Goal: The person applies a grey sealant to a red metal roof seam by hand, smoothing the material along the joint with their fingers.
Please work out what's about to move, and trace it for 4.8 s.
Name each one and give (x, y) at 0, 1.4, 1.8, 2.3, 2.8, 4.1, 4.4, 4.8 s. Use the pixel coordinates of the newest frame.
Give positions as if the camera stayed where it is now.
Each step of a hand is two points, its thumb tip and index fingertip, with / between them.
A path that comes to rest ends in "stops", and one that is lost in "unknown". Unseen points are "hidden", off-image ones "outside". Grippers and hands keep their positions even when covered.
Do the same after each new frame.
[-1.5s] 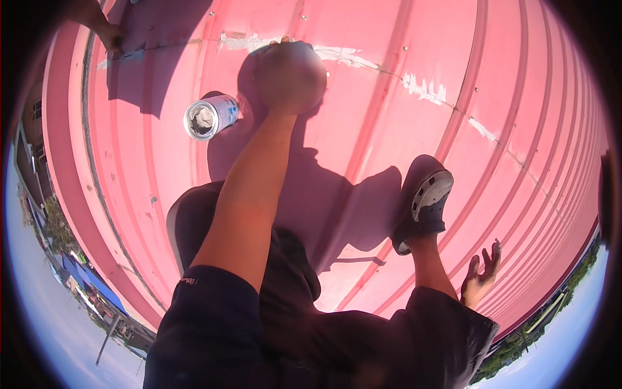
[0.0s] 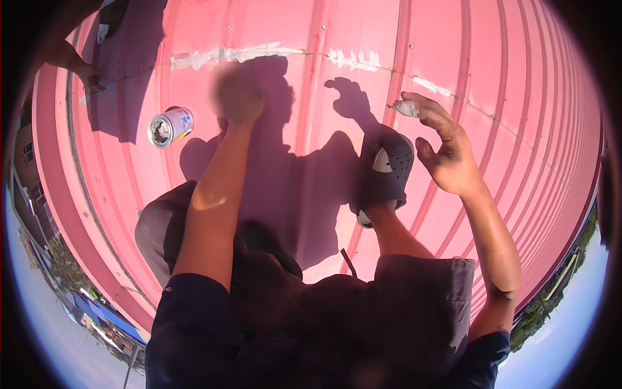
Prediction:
left hand: (256, 83)/(233, 62) (241, 114)/(209, 114) stops
right hand: (423, 145)/(401, 106) (307, 66)/(301, 52) (308, 84)/(294, 59) (331, 75)/(309, 52) (338, 74)/(323, 57) (317, 78)/(297, 63) (309, 84)/(303, 51) (316, 88)/(307, 54)

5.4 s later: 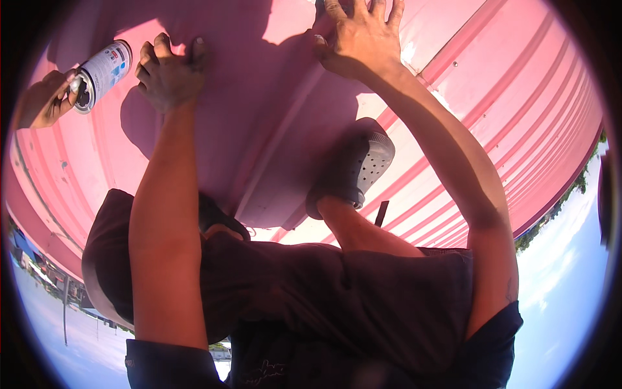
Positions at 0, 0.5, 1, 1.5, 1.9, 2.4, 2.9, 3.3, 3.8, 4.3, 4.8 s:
right hand: (324, 35)/outside (323, 51)/(331, 14) (303, 43)/outside (325, 60)/(301, 13) (313, 53)/(298, 11) (313, 31)/outside (318, 38)/outside (311, 48)/(326, 18) (325, 35)/(332, 13) (321, 49)/(320, 9) (339, 27)/(344, 3)

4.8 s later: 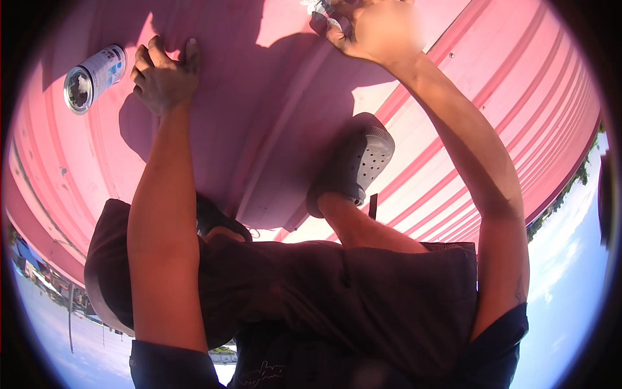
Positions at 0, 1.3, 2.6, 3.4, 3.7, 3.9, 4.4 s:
right hand: (332, 22)/outside (336, 19)/outside (333, 64)/(346, 14) (313, 33)/(345, 20) (316, 30)/(349, 19) (307, 39)/(348, 21) (299, 37)/(343, 21)

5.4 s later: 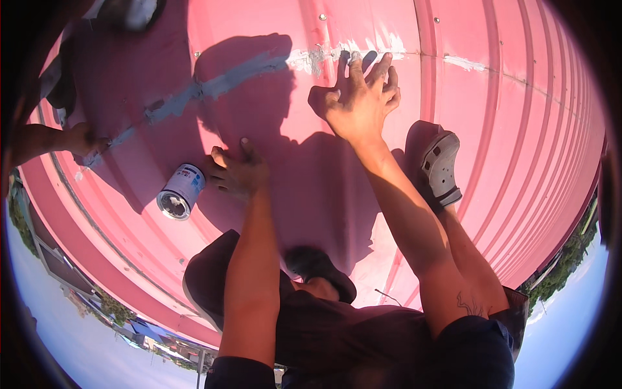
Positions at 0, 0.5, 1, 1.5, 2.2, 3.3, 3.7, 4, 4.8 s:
left hand: (242, 141)/(213, 151) (246, 140)/(214, 149) (245, 140)/(213, 149) (242, 139)/(211, 150) (241, 139)/(213, 150) (250, 134)/(217, 144) (251, 126)/(223, 138) (255, 122)/(226, 134) (262, 120)/(221, 132)
right hand: (335, 94)/(354, 59) (306, 96)/(325, 61) (319, 101)/(332, 62) (316, 102)/(315, 70) (320, 92)/(339, 59) (307, 168)/(301, 127) (378, 137)/(323, 125) outside/(436, 344) outside/(467, 388)

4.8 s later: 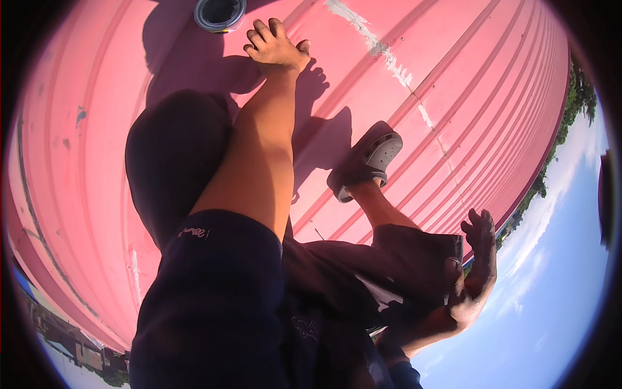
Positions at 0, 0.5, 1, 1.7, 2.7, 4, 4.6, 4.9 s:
small open sealant can: (220, 12) (220, 12) (220, 12) (220, 12) (233, 11) (228, 10) (239, 12) (228, 13)
left hand: (303, 43)/(272, 21) (335, 82)/(331, 73) (138, 60)/(120, 67) (177, 50)/(139, 73) (170, 49)/(157, 67) (175, 51)/(128, 88) unknown
right hand: (451, 261)/(487, 213) (452, 275)/(496, 217) (460, 261)/(507, 217) (327, 60)/(325, 19) (247, 36)/(251, 35) (236, 39)/(239, 21) (229, 35)/(235, 12) (228, 36)/(238, 11)

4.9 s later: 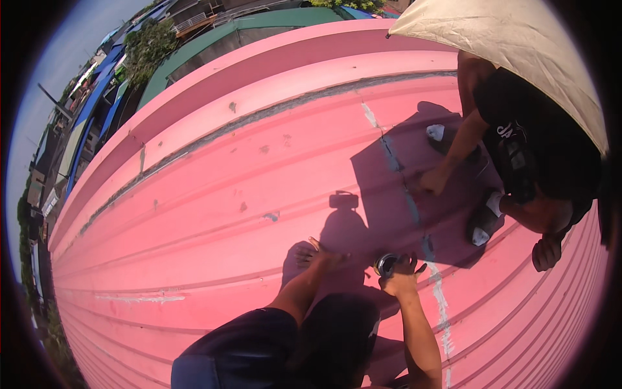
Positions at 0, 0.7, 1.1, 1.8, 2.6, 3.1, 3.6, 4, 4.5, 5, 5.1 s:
right hand: (381, 280)/(393, 267) (460, 323)/(466, 293) (503, 346)/(502, 319) (461, 348)/(454, 335) (429, 361)/(445, 356) (427, 349)/(444, 343) (425, 346)/(438, 335) (426, 342)/(439, 328) (434, 350)/(436, 347) (430, 354)/(444, 356) (430, 356)/(445, 359)

